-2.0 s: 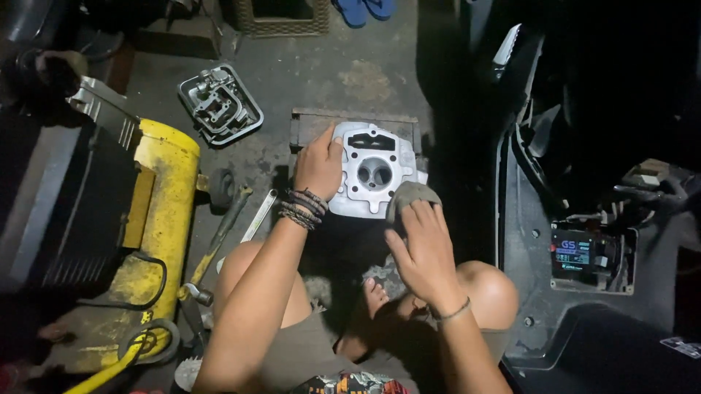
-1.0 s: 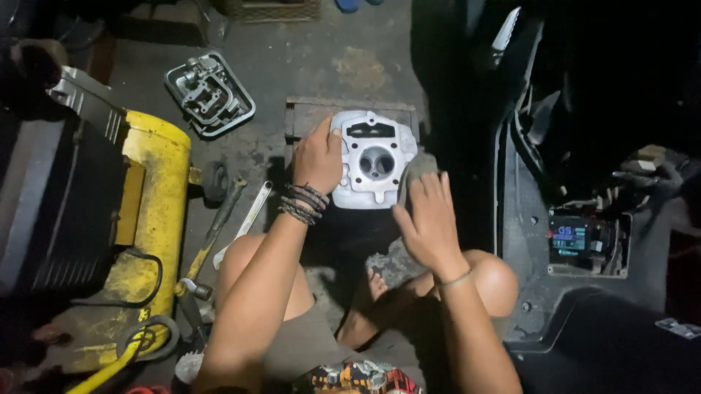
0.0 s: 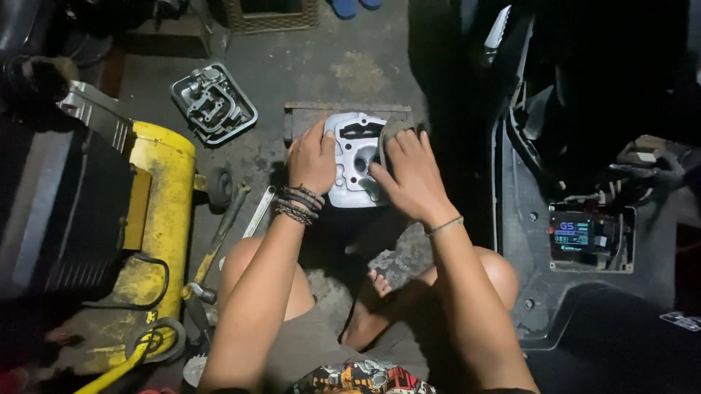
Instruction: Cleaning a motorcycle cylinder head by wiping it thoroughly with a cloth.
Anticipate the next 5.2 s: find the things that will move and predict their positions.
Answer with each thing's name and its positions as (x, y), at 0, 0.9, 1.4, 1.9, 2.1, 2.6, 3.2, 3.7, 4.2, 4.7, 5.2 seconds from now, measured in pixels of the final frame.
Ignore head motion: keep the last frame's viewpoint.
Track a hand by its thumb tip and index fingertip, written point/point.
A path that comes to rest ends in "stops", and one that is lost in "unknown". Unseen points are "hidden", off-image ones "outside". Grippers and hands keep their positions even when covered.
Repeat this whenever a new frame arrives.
grey-green cloth rag: (399, 132) (407, 183) (393, 189) (374, 171) (378, 193) (381, 165) (376, 160) (378, 157) (384, 160) stops
left hand: (330, 132)/(328, 118) (333, 134)/(332, 117) (333, 130)/(339, 115) (327, 130)/(343, 112) (325, 132)/(343, 118) (322, 134)/(340, 118) (310, 130)/(339, 115) (311, 144)/(333, 118) (304, 131)/(338, 118) (302, 134)/(336, 124) (291, 136)/(327, 124)
right hand: (366, 169)/(385, 158) (376, 244)/(395, 210) (349, 248)/(375, 210) (315, 219)/(336, 183) (325, 249)/(346, 210) (316, 196)/(338, 164) (309, 172)/(333, 139) (312, 164)/(340, 130) (325, 170)/(361, 135) (309, 185)/(340, 138) (318, 187)/(347, 149)

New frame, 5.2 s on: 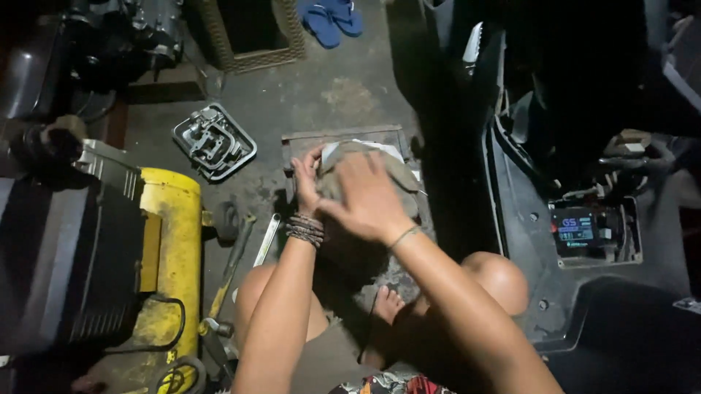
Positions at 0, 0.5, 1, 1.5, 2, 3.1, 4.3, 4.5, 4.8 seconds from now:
grey-green cloth rag: (381, 173) (383, 173) (380, 202) (385, 200) (384, 186) (382, 172) (383, 173) (388, 170) (376, 179)
left hand: (289, 158)/(321, 143) (323, 151)/(332, 145) (330, 154)/(334, 141) (333, 156)/(337, 141) (333, 154)/(338, 140) (306, 150)/(326, 141) (285, 161)/(326, 146) (286, 157)/(323, 146) (284, 156)/(328, 140)
right hand: (321, 204)/(344, 165) (327, 204)/(362, 161) (374, 219)/(402, 184) (360, 251)/(375, 207) (330, 235)/(348, 195) (306, 204)/(324, 159) (309, 211)/(332, 165) (311, 184)/(335, 148) (340, 193)/(362, 158)

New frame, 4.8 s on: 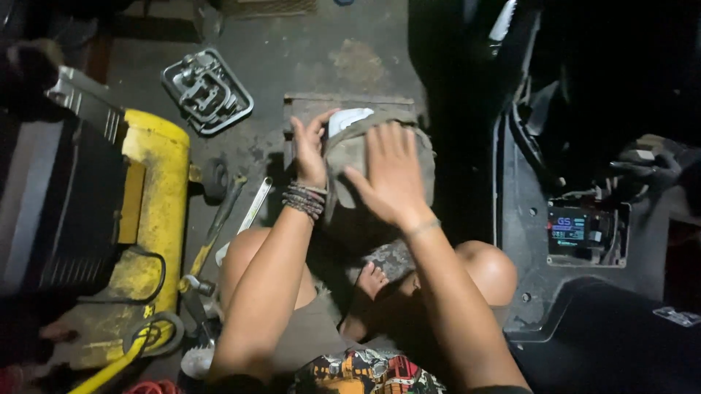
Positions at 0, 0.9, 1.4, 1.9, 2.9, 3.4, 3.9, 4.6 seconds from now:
grey-green cloth rag: (383, 155) (377, 175) (389, 164) (387, 188) (383, 175) (392, 186) (385, 168) (378, 159)
left hand: (286, 117)/(334, 106) (290, 107)/(336, 98) (302, 111)/(342, 100) (345, 130)/(342, 110) (346, 126)/(339, 112) (354, 130)/(343, 114) (342, 122)/(339, 109) (323, 119)/(336, 113)
right hand: (343, 166)/(371, 130) (319, 218)/(333, 175) (313, 200)/(344, 149) (349, 250)/(368, 194) (334, 218)/(339, 174) (388, 228)/(401, 184) (328, 208)/(352, 165) (328, 183)/(350, 152)

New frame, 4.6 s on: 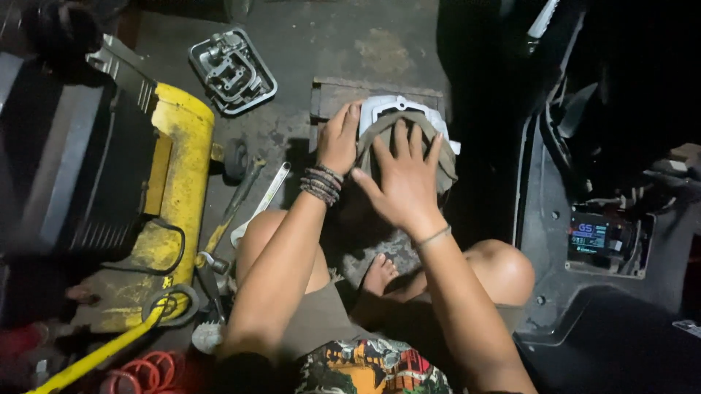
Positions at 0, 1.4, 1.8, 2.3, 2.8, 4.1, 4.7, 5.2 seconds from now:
grey-green cloth rag: (405, 148) (397, 157) (397, 165) (406, 179) (404, 164) (401, 162) (408, 168) (420, 178)
left hand: (352, 104)/(364, 100) (356, 102)/(367, 98) (358, 107)/(367, 102) (364, 107)/(368, 102) (360, 110)/(365, 97) (364, 120)/(367, 94) (365, 117)/(369, 92) (395, 166)/(393, 143)
right hand: (354, 169)/(376, 139) (379, 115)/(396, 103) (378, 126)/(395, 111) (417, 198)/(443, 159) (423, 163)/(434, 136) (429, 156)/(443, 125) (421, 194)/(435, 156) (401, 222)/(432, 180)

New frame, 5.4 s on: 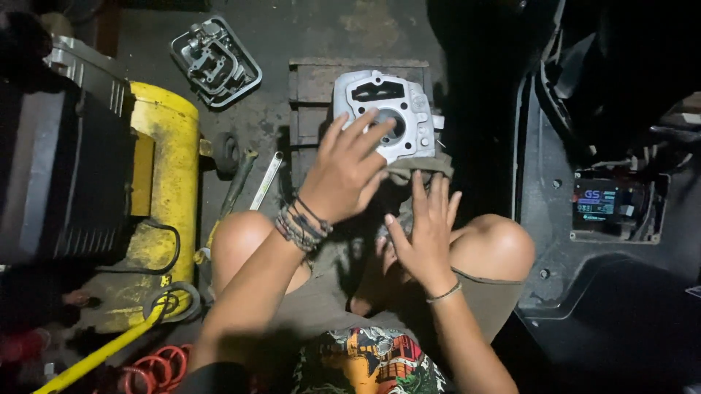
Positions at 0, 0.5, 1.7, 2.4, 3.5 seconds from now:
grey-green cloth rag: (418, 173) (431, 202) (447, 151) (434, 144) (427, 135)
left hand: (386, 170)/(379, 163) (465, 233)/(448, 228) (359, 112)/(326, 78) (354, 108)/(324, 73) (384, 135)/(368, 88)
right hand: (386, 216)/(414, 173) (440, 213)/(427, 199) (429, 165)/(428, 164) (413, 163)/(406, 167) (407, 154)/(401, 171)

